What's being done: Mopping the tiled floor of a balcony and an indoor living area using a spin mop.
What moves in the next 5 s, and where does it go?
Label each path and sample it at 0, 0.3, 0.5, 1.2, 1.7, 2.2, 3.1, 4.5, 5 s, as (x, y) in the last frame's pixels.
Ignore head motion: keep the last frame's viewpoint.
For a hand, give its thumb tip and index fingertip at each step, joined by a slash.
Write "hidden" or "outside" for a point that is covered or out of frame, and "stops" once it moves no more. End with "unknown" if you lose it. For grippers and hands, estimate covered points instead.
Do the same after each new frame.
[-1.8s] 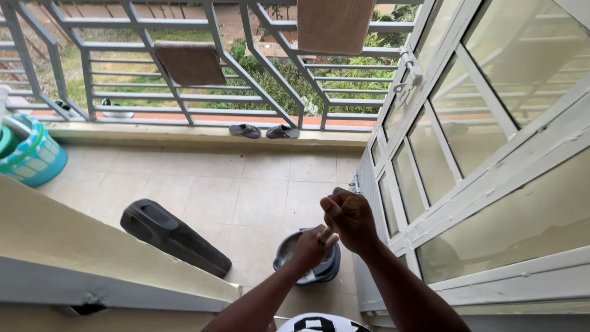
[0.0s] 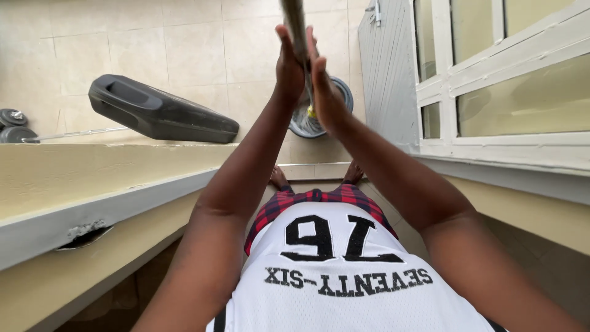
mop with wooden handle and yellow hub: (306, 69) (314, 64) (311, 61) (301, 53) (309, 63) (318, 61) (294, 69) (285, 54) (289, 59)
left hand: (282, 39)/(312, 38) (292, 53)/(308, 32) (290, 50)/(306, 32) (264, 29)/outside (285, 54)/(290, 28) (285, 57)/(300, 17) (263, 38)/outside (246, 32)/outside (252, 33)/outside
right hand: (329, 61)/(318, 25) (332, 43)/(319, 22) (329, 43)/(312, 19) (329, 15)/outside (328, 36)/(303, 34) (342, 23)/(307, 19) (311, 64)/(309, 5) (317, 44)/(285, 8) (317, 37)/(286, 11)

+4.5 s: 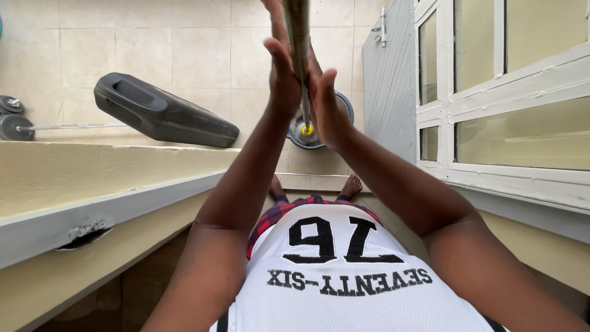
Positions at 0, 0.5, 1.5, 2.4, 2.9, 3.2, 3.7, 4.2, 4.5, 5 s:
mop with wooden handle and yellow hub: (303, 78) (306, 82) (307, 89) (316, 83) (329, 88) (318, 87) (311, 91) (312, 99) (329, 97) (331, 80)
left hand: (270, 56)/(274, 2) (275, 57)/(281, 8) (278, 63)/(297, 33) (275, 69)/(276, 15) (304, 77)/(305, 33) (291, 71)/(297, 20) (289, 69)/(297, 34) (280, 74)/(285, 27) (301, 78)/(320, 54) (301, 83)/(308, 38)
right hand: (337, 73)/(307, 34) (337, 66)/(307, 36) (335, 71)/(307, 24) (349, 59)/(328, 27) (358, 49)/(343, 16) (347, 69)/(319, 42) (336, 91)/(319, 59) (339, 83)/(305, 60) (352, 61)/(332, 34) (356, 49)/(340, 24)

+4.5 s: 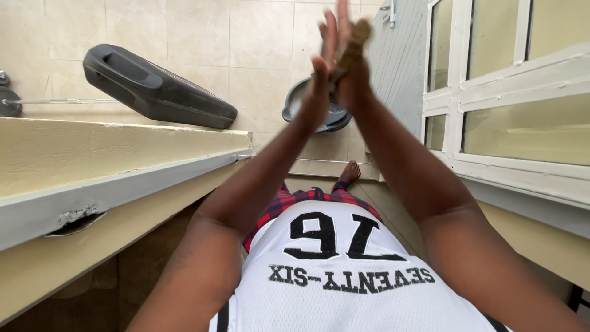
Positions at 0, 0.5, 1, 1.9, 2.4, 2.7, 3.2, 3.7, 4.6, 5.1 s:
mop with wooden handle and yellow hub: (335, 78) (339, 59) (338, 80) (330, 74) (339, 67) (338, 69) (336, 73) (338, 68) (329, 61) (311, 65)
left hand: (307, 56)/(328, 30) (308, 61)/(316, 11) (312, 63)/(324, 18) (304, 64)/(315, 29) (314, 55)/(325, 6) (301, 44)/(311, 2) (309, 71)/(315, 10) (304, 55)/outside (311, 73)/outside outside
right hand: (364, 39)/(341, 8) (369, 26)/outside (347, 40)/(329, 26) (326, 48)/(340, 15) (369, 26)/outside (370, 30)/(339, 3) (364, 32)/outside (387, 5)/outside (386, 3)/outside (327, 19)/outside

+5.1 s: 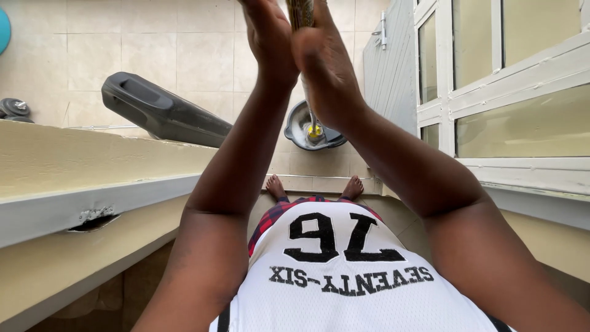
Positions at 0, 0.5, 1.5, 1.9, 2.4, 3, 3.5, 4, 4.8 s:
mop with wooden handle and yellow hub: (305, 78) (316, 70) (321, 59) (343, 58) (388, 30) (369, 29) (414, 4) outside (383, 9)
left hand: (258, 1)/outside (314, 68)/(330, 72) (335, 51)/(326, 24) (352, 32)/outside (386, 36)/outside (397, 24)/outside outside/(421, 12) (430, 35)/(430, 39) (391, 57)/(388, 60)
right hand: (313, 34)/(287, 13) (355, 0)/outside (316, 60)/(315, 57) (345, 5)/outside outside (353, 19)/(367, 16) outside outside outside

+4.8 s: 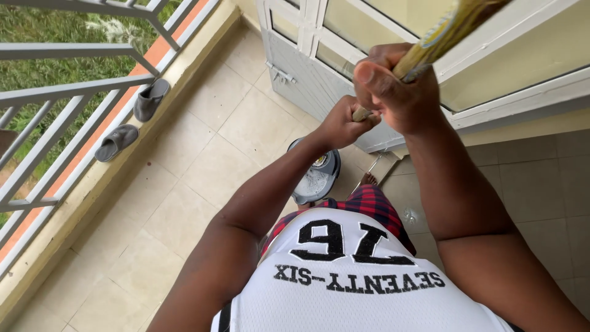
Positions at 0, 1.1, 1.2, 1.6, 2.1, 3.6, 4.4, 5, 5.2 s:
mop with wooden handle and yellow hub: (361, 114) (368, 122) (365, 120) (367, 112) (352, 112) (397, 131) (389, 135) (390, 124) (391, 125)
left hand: (378, 120)/(376, 122) (373, 123)/(358, 127) (368, 120)/(355, 126) (369, 114)/(362, 121) (361, 110)/(345, 121) (390, 142)/(376, 138) (387, 131)/(375, 135) (389, 136)/(382, 135) (386, 138)/(385, 136)
right hand: (368, 70)/(390, 91) (409, 88)/(417, 95) (393, 81)/(404, 94) (394, 41)/(409, 69) (363, 24)/(384, 58) (451, 78)/(448, 114) (434, 123)/(437, 125) (429, 65)/(430, 98) (436, 65)/(433, 99)

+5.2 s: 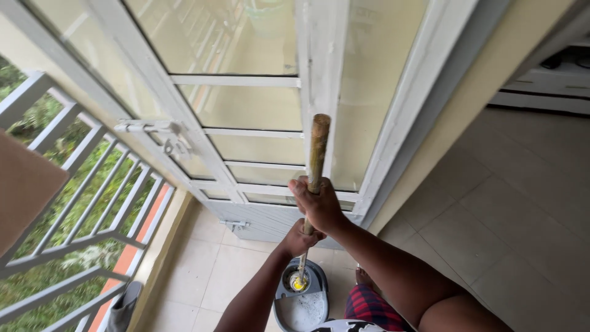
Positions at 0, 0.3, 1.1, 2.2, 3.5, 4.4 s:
mop with wooden handle and yellow hub: (308, 228) (315, 244) (301, 242) (330, 238) (304, 230) (278, 239)
left hand: (323, 237)/(322, 236) (327, 250)/(328, 246) (315, 244)/(313, 243) (336, 240)/(335, 244) (315, 222)/(314, 221) (295, 240)/(287, 230)
right hand: (292, 184)/(306, 202) (306, 198)/(320, 221) (285, 235)/(306, 234) (336, 190)/(338, 212) (295, 191)/(304, 206) (248, 240)/(264, 239)

